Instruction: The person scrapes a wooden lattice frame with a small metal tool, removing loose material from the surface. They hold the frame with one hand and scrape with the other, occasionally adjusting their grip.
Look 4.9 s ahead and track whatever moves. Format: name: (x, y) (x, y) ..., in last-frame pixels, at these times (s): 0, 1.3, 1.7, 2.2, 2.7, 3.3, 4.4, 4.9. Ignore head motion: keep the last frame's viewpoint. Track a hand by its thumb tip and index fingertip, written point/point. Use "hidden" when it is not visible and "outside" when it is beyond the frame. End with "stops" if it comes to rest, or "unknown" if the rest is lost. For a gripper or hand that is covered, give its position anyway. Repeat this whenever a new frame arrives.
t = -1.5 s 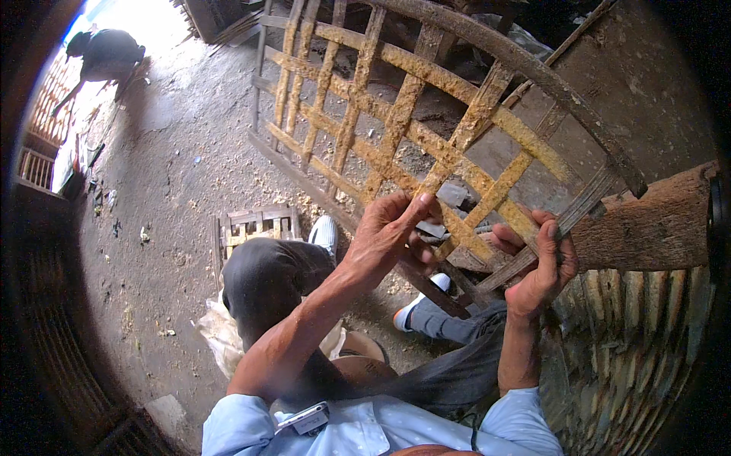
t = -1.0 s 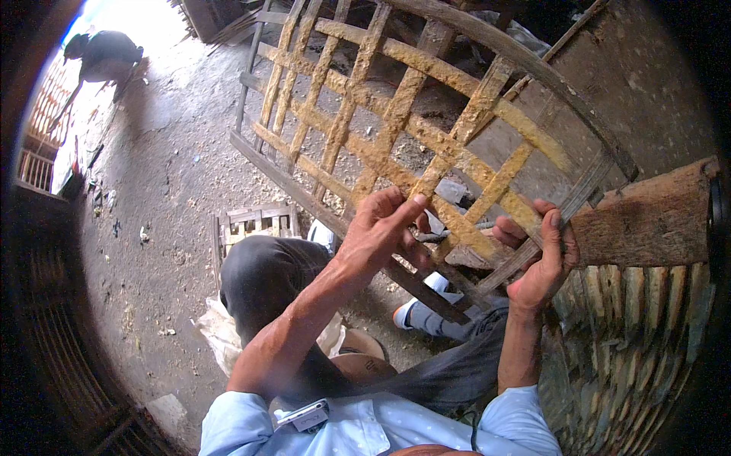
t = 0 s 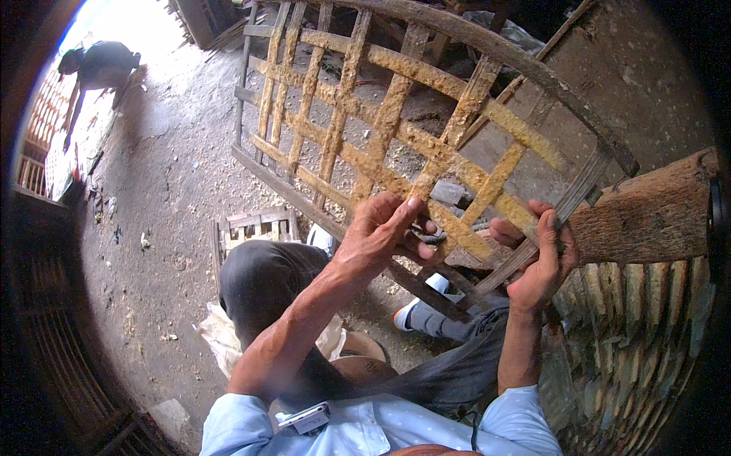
wooden lattice frame: (409, 139) (409, 156) (408, 162) (396, 163) (404, 164) (407, 160) (419, 151) (419, 143)
left hand: (418, 198)/(427, 216) (403, 194)/(410, 208) (395, 196)/(401, 208) (388, 195)/(408, 210) (399, 199)/(409, 212) (401, 197)/(415, 213) (416, 209)/(426, 218) (419, 214)/(417, 210)
right hand: (554, 213)/(533, 206) (530, 229)/(510, 219) (518, 235)/(502, 222) (521, 234)/(501, 226) (524, 239)/(506, 227) (531, 221)/(510, 215) (548, 212)/(529, 206) (554, 215)/(534, 205)

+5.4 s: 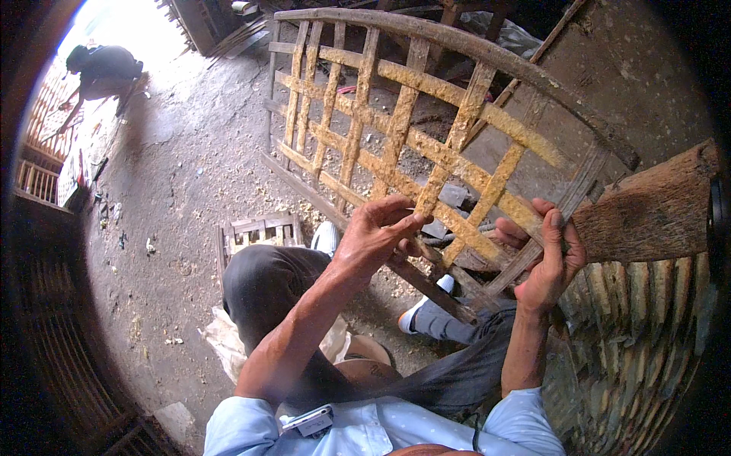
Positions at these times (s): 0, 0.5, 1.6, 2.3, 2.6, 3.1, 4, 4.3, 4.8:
wooden lattice frame: (420, 144) (422, 145) (412, 152) (410, 154) (410, 153) (421, 148) (423, 147) (426, 150) (410, 155)
small metal scraping tool: (413, 211) (415, 211) hidden hidden hidden (402, 207) (376, 196) (375, 199) (366, 203)
left hand: (422, 216)/(419, 215) (419, 213)/(418, 221) (398, 199)/(401, 211) (397, 197)/(400, 208) (398, 200)/(400, 212) (391, 196)/(399, 206) (371, 176)/(377, 186) (371, 181)/(374, 191) (361, 181)/(367, 195)
right hand: (557, 213)/(537, 204) (556, 213)/(535, 207) (545, 215)/(524, 211) (541, 220)/(520, 212) (539, 219)/(518, 213) (547, 215)/(526, 206) (562, 206)/(538, 197) (563, 206)/(539, 196) (557, 212)/(530, 205)

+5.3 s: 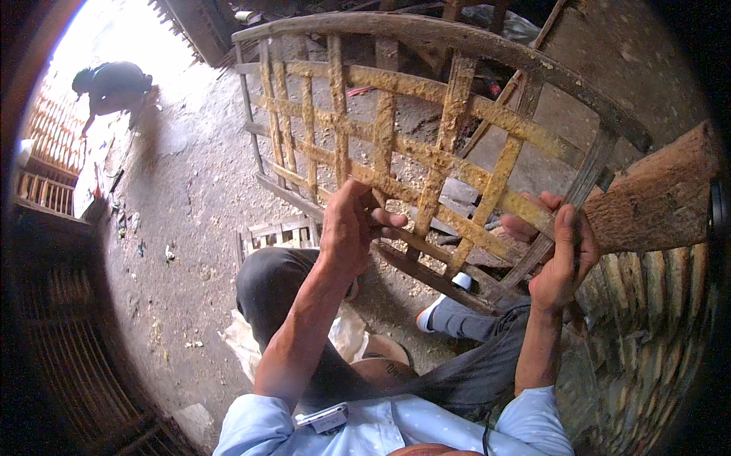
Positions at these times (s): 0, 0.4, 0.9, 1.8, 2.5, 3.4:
wooden lattice frame: (413, 148) (411, 136) (411, 135) (401, 115) (389, 132) (382, 138)
left hand: (369, 183)/(376, 193) (368, 171)/(371, 184) (382, 175)/(386, 185) (330, 154)/(344, 159) (317, 164)/(330, 174) (307, 161)/(327, 167)
right hand: (572, 208)/(546, 198) (555, 200)/(533, 183) (518, 206)/(505, 199) (552, 207)/(538, 201) (535, 223)/(527, 217) (524, 230)/(518, 224)

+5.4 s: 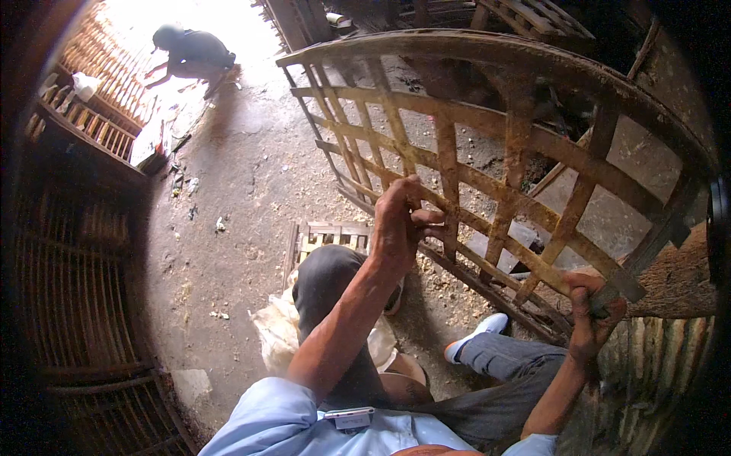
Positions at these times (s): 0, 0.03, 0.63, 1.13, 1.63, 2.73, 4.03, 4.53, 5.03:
wooden lattice frame: (471, 173) (474, 173) (473, 174) (486, 164) (492, 159) (513, 155) (511, 145) (495, 183) (491, 194)
left hand: (422, 190)/(421, 186) (421, 189)/(420, 186) (404, 172)/(412, 181) (416, 178)/(422, 186) (432, 185)/(443, 192) (388, 173)/(378, 156) (418, 176)/(407, 159) (453, 204)/(437, 183) (454, 194)/(452, 211)
right hand: (578, 289)/(572, 279) (580, 288)/(574, 278) (573, 279)/(569, 271) (584, 273)/(580, 266) (600, 266)/(594, 260) (601, 264)/(594, 256) (604, 264)/(592, 255) (591, 268)/(583, 265) (634, 276)/(602, 244)

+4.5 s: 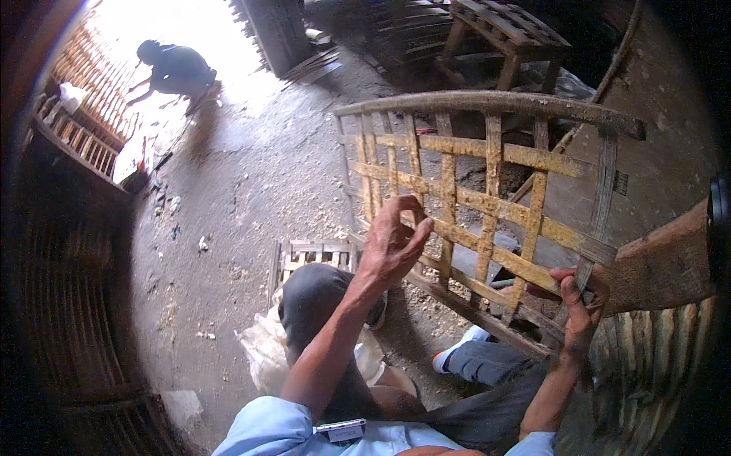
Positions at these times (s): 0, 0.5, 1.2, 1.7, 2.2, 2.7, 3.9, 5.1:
wooden lattice frame: (471, 203) (467, 213) (419, 167) (493, 213) (494, 232) (487, 234) stops
left hand: (431, 224)/(415, 204) (432, 214)/(431, 230) (432, 217)/(445, 227) (411, 210)/(412, 215) (464, 257)/(450, 243) (453, 256)/(443, 256) (462, 264)/(441, 262) (458, 260)/(447, 266)
right hand: (569, 278)/(562, 275) (614, 281)/(580, 253) (489, 284)/(494, 270) (549, 262)/(539, 258) (566, 262)/(554, 256) (558, 261)/(547, 253) (552, 263)/(543, 255) (563, 258)/(549, 254)

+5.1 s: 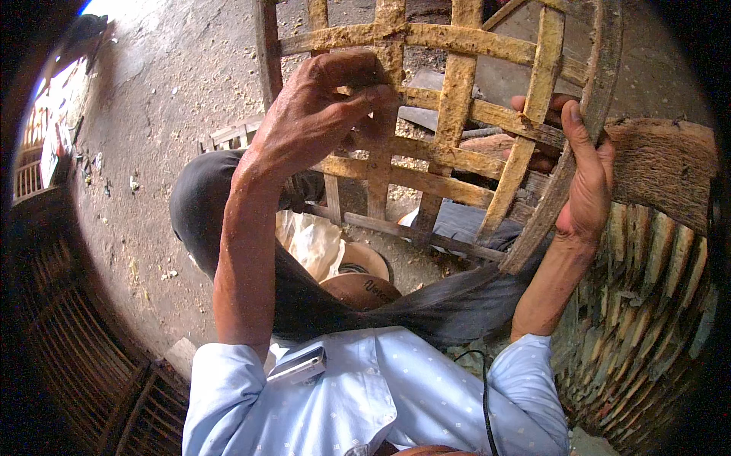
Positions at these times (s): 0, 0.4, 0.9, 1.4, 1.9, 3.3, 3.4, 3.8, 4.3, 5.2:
left hand: (398, 95)/(384, 108) (402, 97)/(379, 108) (397, 100)/(377, 103) (377, 92)/(384, 97) (389, 99)/(383, 94) (394, 92)/(378, 84) (402, 94)/(383, 84) (396, 88)/(380, 86) (396, 90)/(376, 87) (400, 92)/(384, 88)

